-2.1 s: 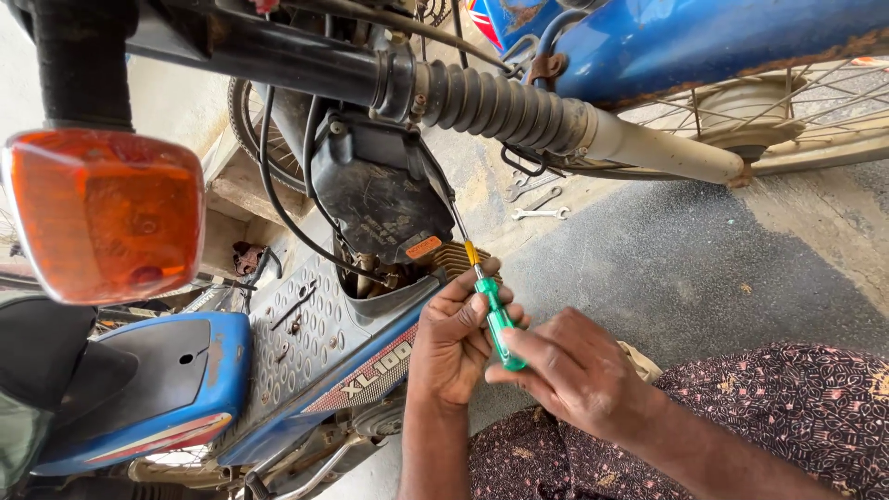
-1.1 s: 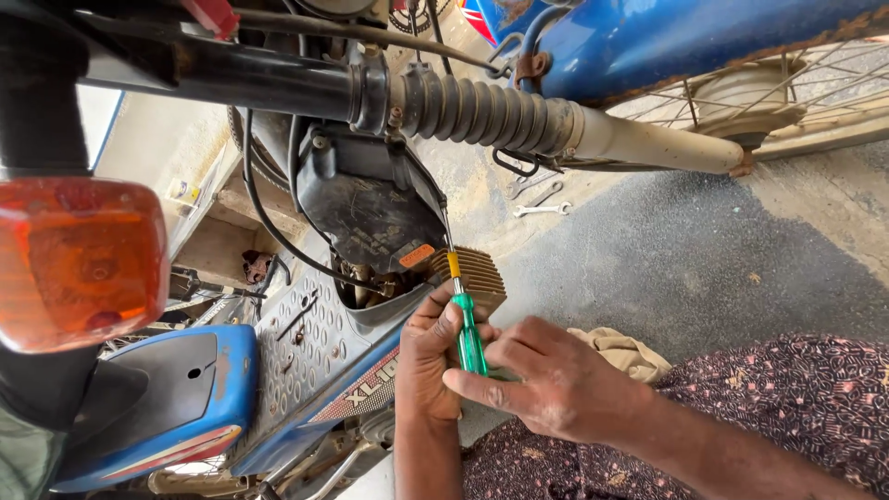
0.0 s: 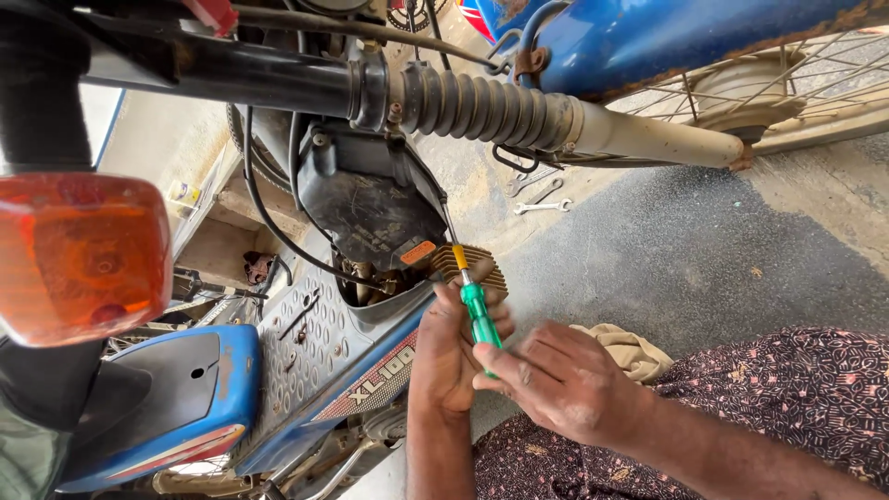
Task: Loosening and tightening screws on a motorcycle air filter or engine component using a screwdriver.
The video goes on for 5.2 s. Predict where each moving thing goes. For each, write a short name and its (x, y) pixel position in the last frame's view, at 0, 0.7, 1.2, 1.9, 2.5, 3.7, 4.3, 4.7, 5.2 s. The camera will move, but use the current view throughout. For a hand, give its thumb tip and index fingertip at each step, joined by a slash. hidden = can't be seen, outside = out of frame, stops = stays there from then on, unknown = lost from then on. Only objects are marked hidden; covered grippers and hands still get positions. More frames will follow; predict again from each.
green-handled screwdriver: (469, 289) (492, 276) (502, 267) (453, 255) (478, 227) (486, 227) (489, 219) (465, 222) (445, 243)
left hand: (455, 290)/(483, 265) (485, 280)/(496, 246) (497, 262)/(506, 230) (516, 148)/(513, 127) (509, 146)/(502, 122) (483, 147)/(500, 114) (513, 121)/(521, 97) (514, 107)/(518, 89) (522, 101)/(526, 88)
right hand: (481, 391)/(479, 344) (498, 328)/(535, 313) (502, 307)/(524, 275) (461, 274)/(460, 250) (481, 248)/(504, 245) (492, 251)/(502, 223) (491, 234)/(504, 232) (489, 253)/(453, 215) (453, 256)/(421, 216)

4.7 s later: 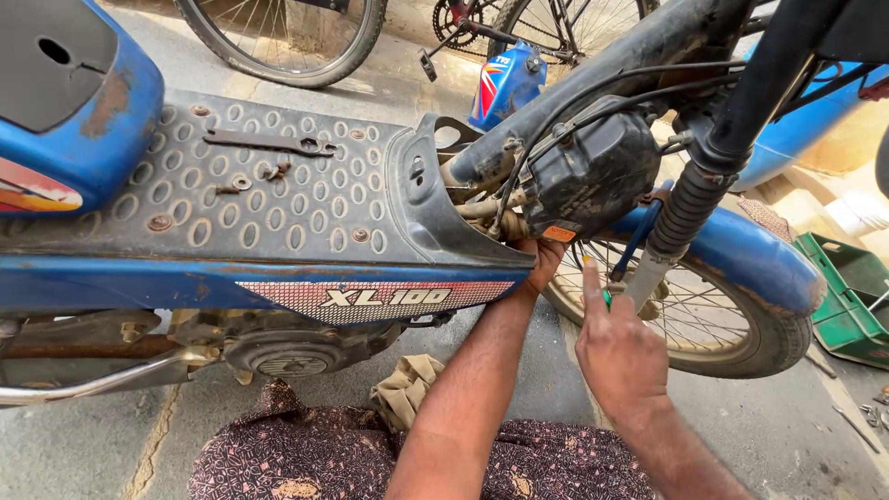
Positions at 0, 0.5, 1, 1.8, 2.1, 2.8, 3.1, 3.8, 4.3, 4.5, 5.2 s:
green-handled screwdriver: (599, 282) (592, 285) (589, 275) (590, 279) (596, 286) (690, 188) (685, 186) (686, 178) (688, 178) (679, 177) (682, 182)
left hand: (534, 215)/(545, 210) (539, 217)/(547, 214) (563, 217)/(577, 216) (562, 218)/(565, 217) (548, 215)/(561, 206) (664, 145)/(669, 147) (661, 141)/(665, 153) (660, 136)/(666, 152) (672, 173)/(679, 154) (664, 165)/(672, 147) (689, 170)/(678, 151)
right hand: (592, 315)/(592, 269) (581, 297)/(591, 252) (598, 301)/(580, 249) (579, 279)/(585, 250) (591, 293)/(593, 262) (701, 222)/(729, 186) (695, 214)/(717, 173) (696, 215)/(719, 170) (685, 198)/(716, 182) (678, 210)/(727, 194) (691, 265)/(730, 225)

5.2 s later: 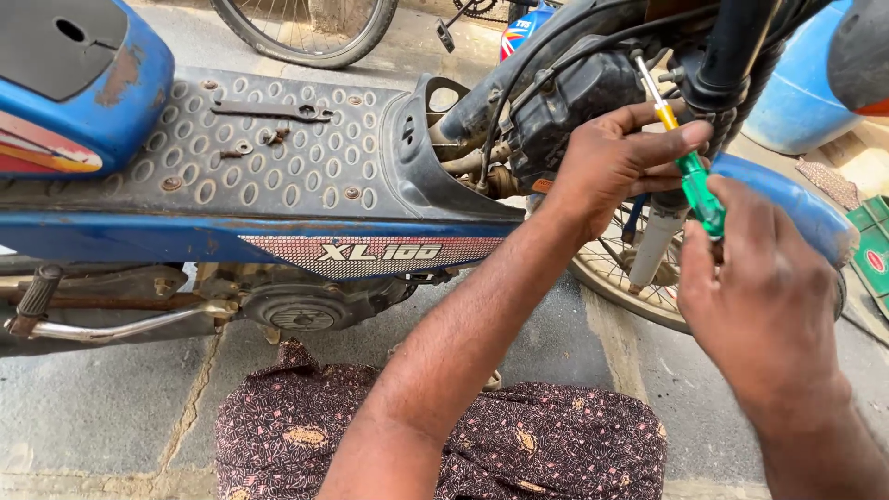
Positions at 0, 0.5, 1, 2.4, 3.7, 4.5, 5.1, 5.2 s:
green-handled screwdriver: (681, 143) (679, 141) (690, 125) (685, 125) (680, 136) (692, 125) stops
left hand: (692, 131)/(686, 113) (700, 134)/(679, 100) (698, 122)/(689, 115) (701, 118)/(714, 114) (695, 123)/(702, 110) (700, 122)/(712, 102) (705, 118)/(702, 141) (695, 111)/(706, 127)
right hand: (684, 226)/(722, 181) (690, 210)/(745, 186) (714, 210)/(754, 195) (700, 194)/(775, 178) (693, 209)/(761, 189) (710, 190)/(766, 193) (713, 197)/(774, 176) (714, 190)/(766, 169)

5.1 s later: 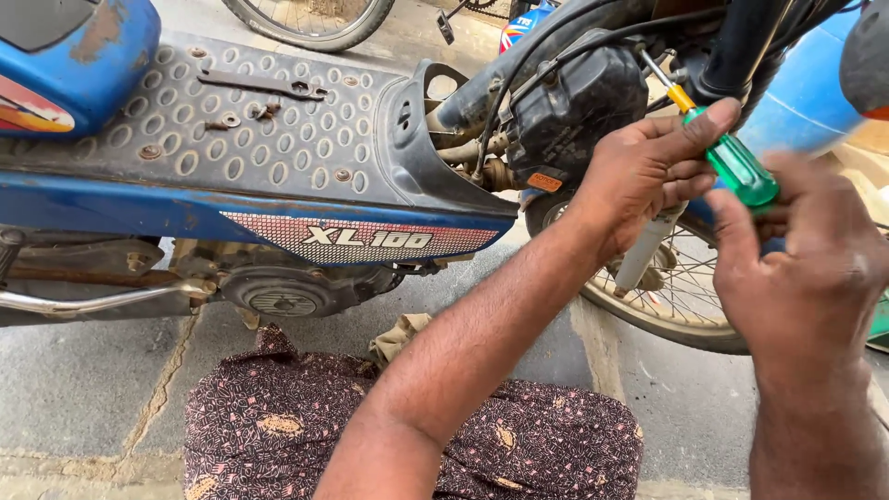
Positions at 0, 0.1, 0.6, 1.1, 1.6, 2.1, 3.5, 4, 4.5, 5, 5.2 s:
green-handled screwdriver: (702, 124) (702, 123) (694, 118) (710, 128) (712, 139) (713, 129) (622, 169) (609, 170) (599, 154) (611, 148) (603, 165)
left hand: (717, 117)/(710, 142) (708, 109)/(716, 128) (667, 113)/(669, 116) outside/(577, 28) (578, 15)/(580, 47) (562, 39)/(554, 52) (570, 114)/(570, 50) stops
right hand: (723, 197)/(787, 178) (725, 189)/(782, 170) (716, 171)/(713, 121) (742, 164)/(692, 108) (733, 184)/(697, 123) (720, 172)/(692, 106) (627, 209)/(637, 154) (607, 207)/(626, 156) (615, 206)/(608, 144) (618, 186)/(594, 132) (615, 193)/(590, 138)

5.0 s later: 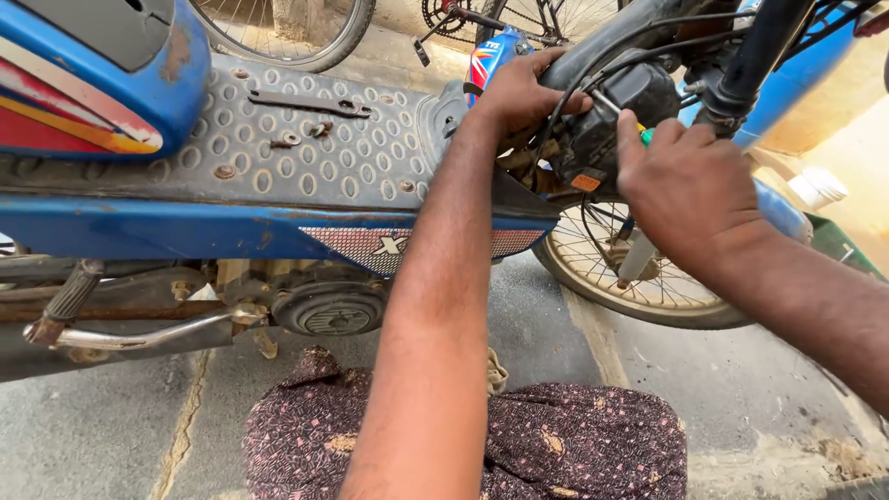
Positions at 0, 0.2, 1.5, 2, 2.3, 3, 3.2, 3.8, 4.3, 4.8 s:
green-handled screwdriver: (643, 133) (633, 148) (638, 115) (628, 117) (620, 115) (616, 135) (627, 130) (621, 110) (619, 112) (619, 140)
left hand: (586, 110)/(573, 53) (585, 110)/(574, 54) (596, 85)/(586, 94) (587, 68)/(577, 62) (577, 80)/(572, 58) (574, 94)/(568, 72) (573, 93)/(561, 64) (577, 80)/(557, 57) (559, 77)/(555, 54) (571, 93)/(567, 68)
right hand: (651, 165)/(626, 120) (647, 171)/(619, 127) (645, 152)/(621, 96) (623, 124)/(624, 102) (621, 143)/(616, 113) (617, 156)/(618, 113) (624, 150)/(635, 120) (620, 136)/(612, 92) (612, 155)/(606, 103) (605, 149)/(616, 118)

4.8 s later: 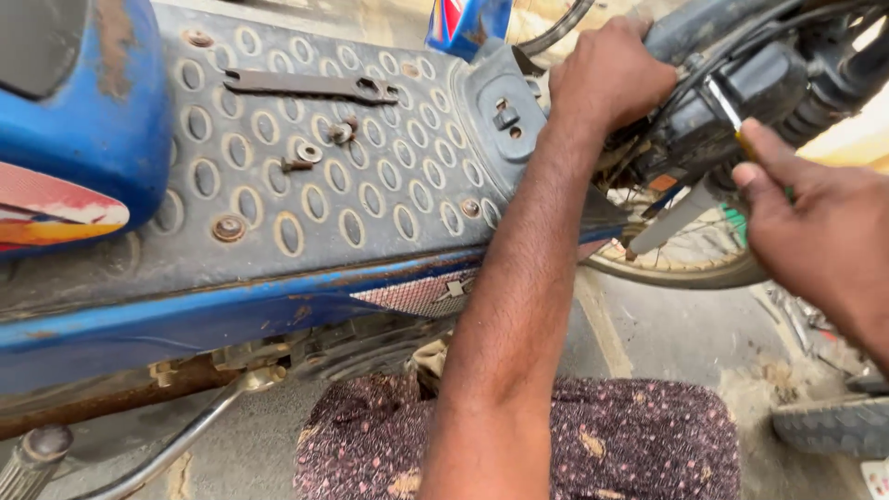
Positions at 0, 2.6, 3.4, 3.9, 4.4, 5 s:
green-handled screwdriver: (754, 150) (667, 229) (669, 258) (641, 254) (626, 252) (645, 249)
right hand: (737, 163)/(749, 117) (665, 245)/(676, 234) (720, 303)/(737, 285) (651, 328)/(655, 317) (644, 332)/(674, 302) (658, 324)/(679, 291)

